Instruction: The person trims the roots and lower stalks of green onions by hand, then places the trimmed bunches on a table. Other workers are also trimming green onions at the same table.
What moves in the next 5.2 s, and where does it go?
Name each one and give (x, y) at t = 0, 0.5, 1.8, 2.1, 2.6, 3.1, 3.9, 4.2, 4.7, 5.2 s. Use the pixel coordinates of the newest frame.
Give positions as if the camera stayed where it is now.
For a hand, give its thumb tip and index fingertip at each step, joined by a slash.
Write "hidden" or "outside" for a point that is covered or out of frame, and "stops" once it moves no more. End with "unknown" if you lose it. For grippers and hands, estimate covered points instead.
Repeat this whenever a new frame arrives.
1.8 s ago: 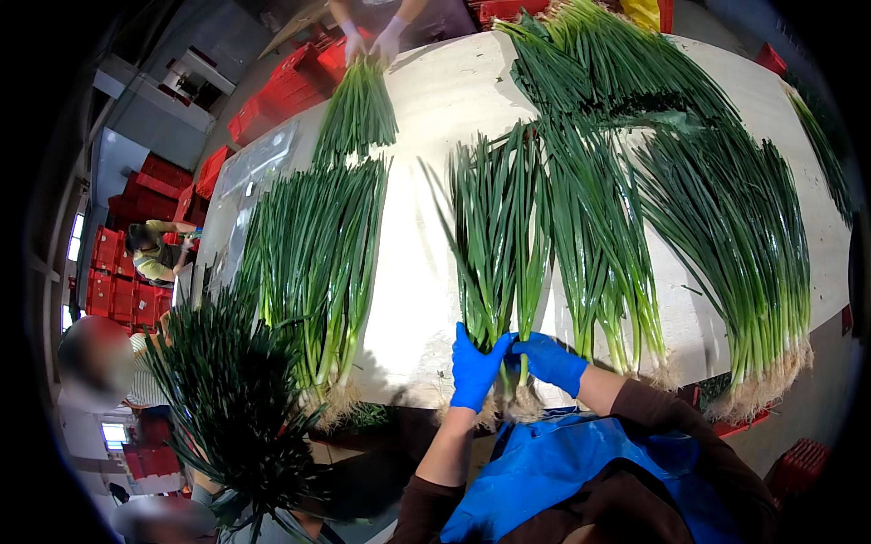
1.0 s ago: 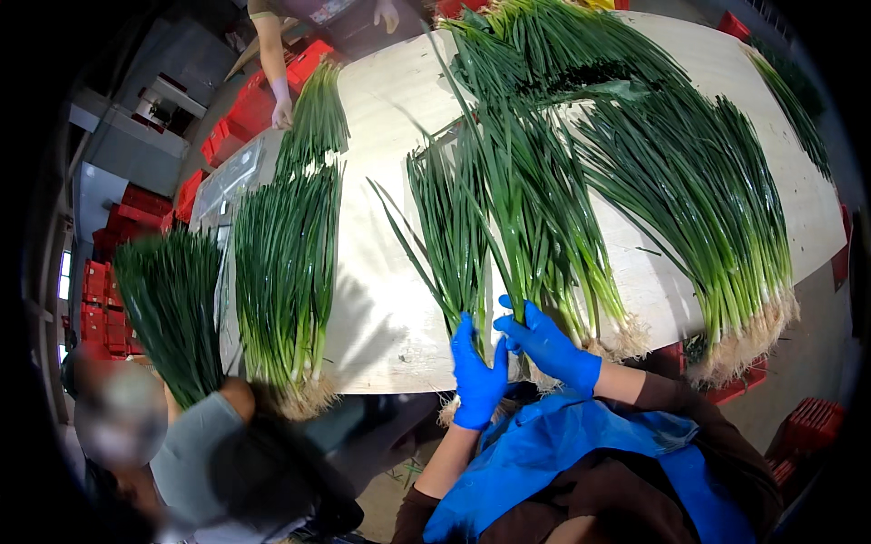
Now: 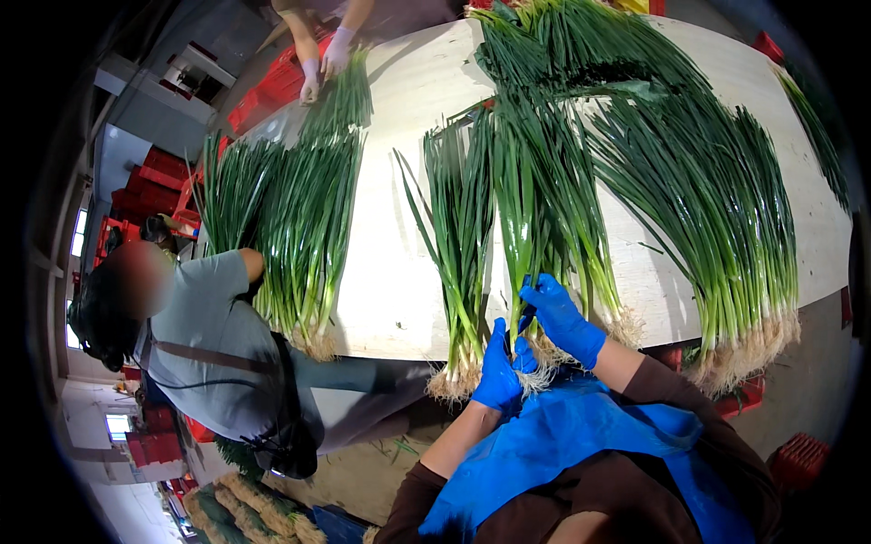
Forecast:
small bunch of green onions: (520, 245) (520, 247) (460, 253) (466, 253) hidden hidden hidden hidden hidden hidden
small bunch of green onions: hidden hidden (529, 238) (529, 238) (518, 244) (525, 250) (523, 248) (508, 251) (454, 256) (461, 267)
left hand: (502, 323)/(527, 327) (511, 298)/(528, 301) (456, 320)/(454, 308) (460, 318)/(445, 303) (507, 287)/(502, 277) (522, 280)/(526, 279) (535, 284)/(529, 283) (519, 340)/(503, 314) (473, 373)/(483, 348) (481, 345)/(491, 333)
right hand: (524, 292)/(522, 285) (520, 313)/(517, 303) (697, 290)/(698, 277) (548, 335)/(559, 301) (512, 330)/(523, 297) (518, 297)/(528, 302) (576, 332)/(565, 321) (540, 306)/(534, 287) (474, 286)/(458, 267) (508, 314)/(502, 310)

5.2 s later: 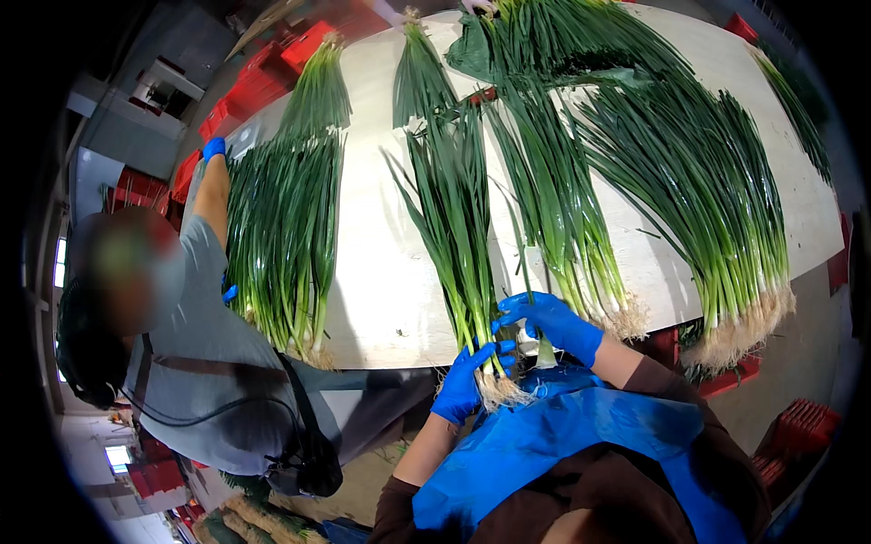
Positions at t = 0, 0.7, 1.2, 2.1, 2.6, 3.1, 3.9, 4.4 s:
small bunch of green onions: (464, 269) (448, 268) (465, 269) (491, 240) (478, 237) (483, 246) (453, 259) (453, 252)
left hand: (490, 347)/(497, 333) (481, 356)/(485, 331) (472, 334)/(487, 347) (503, 317)/(520, 314) (515, 288)/(530, 292) (510, 274)/(523, 276) (474, 317)/(454, 303) (526, 319)/(524, 290)
right hand: (514, 313)/(506, 308) (519, 267)/(524, 269) (473, 298)/(471, 303) (506, 312)/(500, 308) (524, 321)/(521, 305) (558, 362)/(556, 342) (793, 282)/(805, 278) (551, 307)/(564, 287)

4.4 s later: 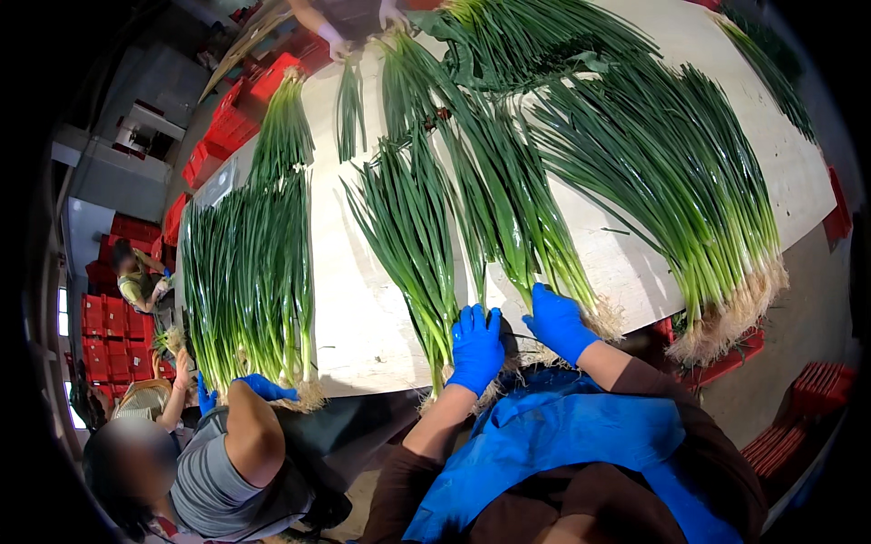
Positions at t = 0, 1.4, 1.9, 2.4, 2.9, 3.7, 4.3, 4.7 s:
thick green onion stalks: (512, 252) (451, 271) (440, 266) (429, 261) (430, 268) hidden hidden hidden
thin bunch of green onions: hidden hidden hidden hidden (508, 241) (489, 260) (483, 263) (476, 263)
peeled green onion leaf: hidden (525, 288) (497, 233) (808, 213) hidden hidden hidden hidden
left hand: (499, 336)/(493, 307) (472, 274)/(479, 265) (473, 297)/(470, 286) (458, 294)/(443, 282) (514, 317)/(499, 287) (500, 307)/(503, 295) (512, 297)/(518, 290) (498, 290)/(510, 286)
right hand: (524, 321)/(536, 299) (523, 324)/(515, 318) (585, 332)/(581, 300) (800, 260)/(811, 253) (536, 327)/(546, 287) (514, 334)/(509, 321) (524, 316)/(519, 313) (534, 349)/(521, 346)

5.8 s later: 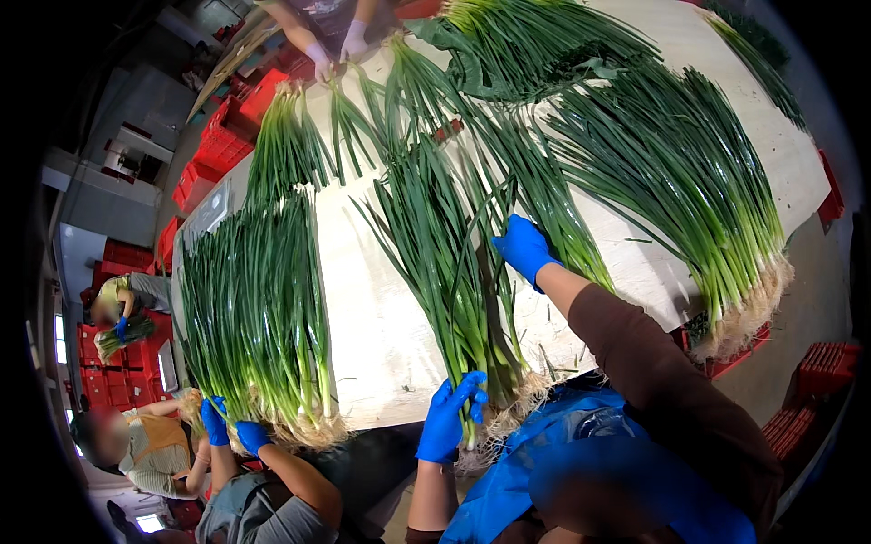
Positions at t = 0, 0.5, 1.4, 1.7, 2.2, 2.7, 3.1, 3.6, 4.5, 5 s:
thin bunch of green onions: (442, 310) (441, 305) (415, 323) (432, 301) hidden hidden hidden hidden hidden hidden
leafy bunch of green onions: (558, 224) (558, 224) (558, 224) (558, 224) (558, 224) (567, 243) (559, 248) (555, 252) (509, 269) (531, 266)
long green onion leaf: (498, 224) (511, 226) (568, 230) (723, 180) (795, 256) hidden hidden hidden hidden hidden
left hand: (468, 382)/(480, 378) (478, 369)/(478, 368) (458, 413)/(459, 402) (464, 356)/(451, 344) (579, 314)/(548, 283) (566, 308)/(568, 298) (554, 315)/(543, 297) (551, 320)/(549, 304) (532, 312)/(536, 310) (552, 316)/(552, 300)
right hand: (495, 241)/(509, 231) (510, 243)/(520, 234) (567, 264)/(551, 248) (717, 261)/(703, 236) (805, 256)/(819, 247) (589, 332)/(591, 298) (595, 331)/(580, 315) (593, 324)/(581, 328) (572, 335)/(574, 323) (569, 368)/(553, 356)

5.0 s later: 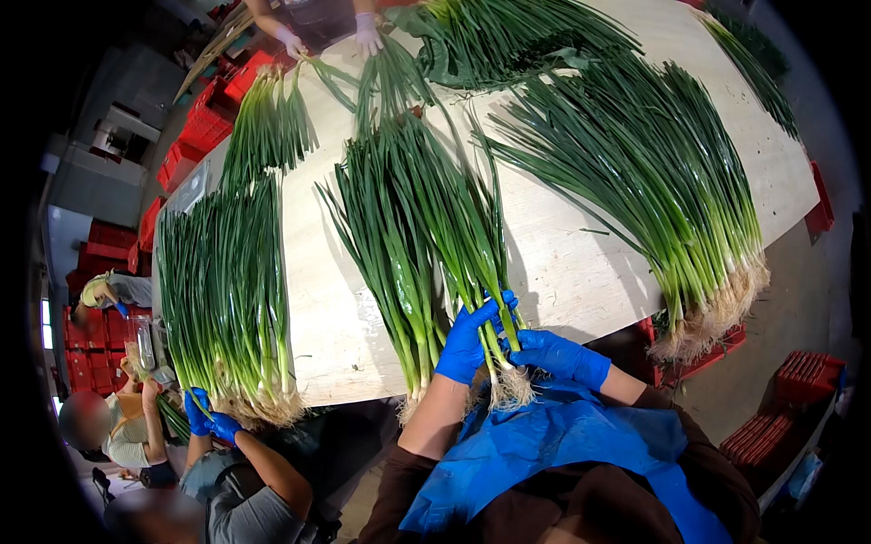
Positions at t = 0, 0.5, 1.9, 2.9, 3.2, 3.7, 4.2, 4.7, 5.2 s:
leafy bunch of green onions: (467, 252) (464, 255) (457, 249) (425, 265) (415, 256) (425, 279) (435, 286) (448, 296) (459, 298)
left hand: (494, 304)/(497, 287) (499, 303)/(501, 291) (491, 313)/(476, 296) (445, 376)/(449, 350) (437, 377)/(440, 351) (423, 402)/(423, 376) (428, 415)/(431, 396) (434, 425)/(436, 408) (434, 433)/(434, 413)
right hand: (510, 357)/(496, 344) (514, 318)/(514, 322) (655, 376)/(653, 381) (417, 312)/(403, 296) (420, 300)/(410, 266) (553, 140)/(521, 144) (586, 161)/(581, 158) (598, 137)/(584, 133) (518, 240)/(506, 241)

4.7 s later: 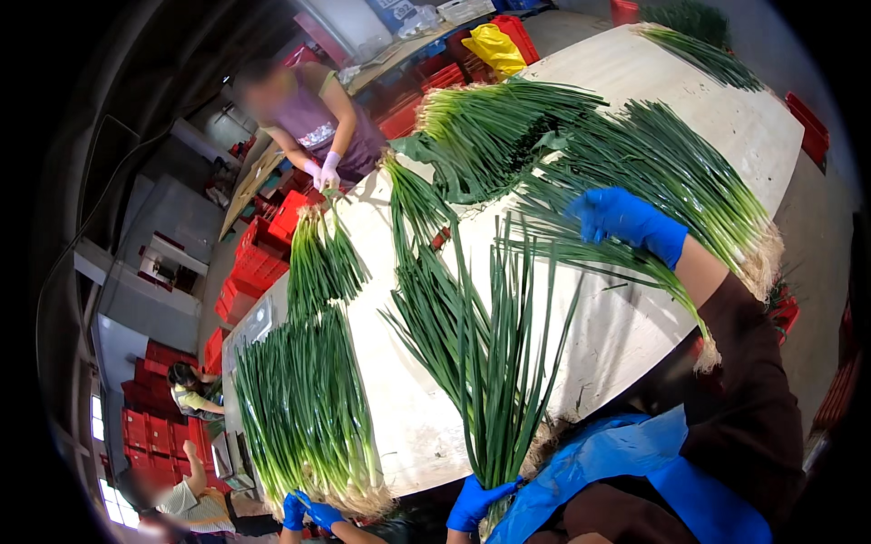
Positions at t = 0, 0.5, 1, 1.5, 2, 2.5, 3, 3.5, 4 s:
leafy bunch of green onions: (506, 374) (515, 374) (520, 370) (515, 382) (522, 383) (517, 389) (412, 358) (442, 371) hidden
large bundle of green onions: (442, 340) (442, 340) (442, 340) (442, 340) (442, 340) (442, 340) (442, 340) (442, 340) (428, 358)
left hand: (513, 483)/(514, 471) (513, 491)/(513, 475) (514, 492)/(510, 475) (513, 498)/(510, 478) (515, 496)/(512, 478) (516, 500)/(512, 480) (461, 429)/(455, 408) (459, 398)/(430, 390) (469, 407)/(447, 403)
right hand: (582, 213)/(572, 213) (551, 315)/(543, 319) (512, 290)/(485, 288) (509, 253)/(500, 257) (549, 245)/(522, 217) (543, 256)/(540, 253) (547, 237)/(547, 245) (592, 390)/(594, 372) (511, 424)/(521, 403)

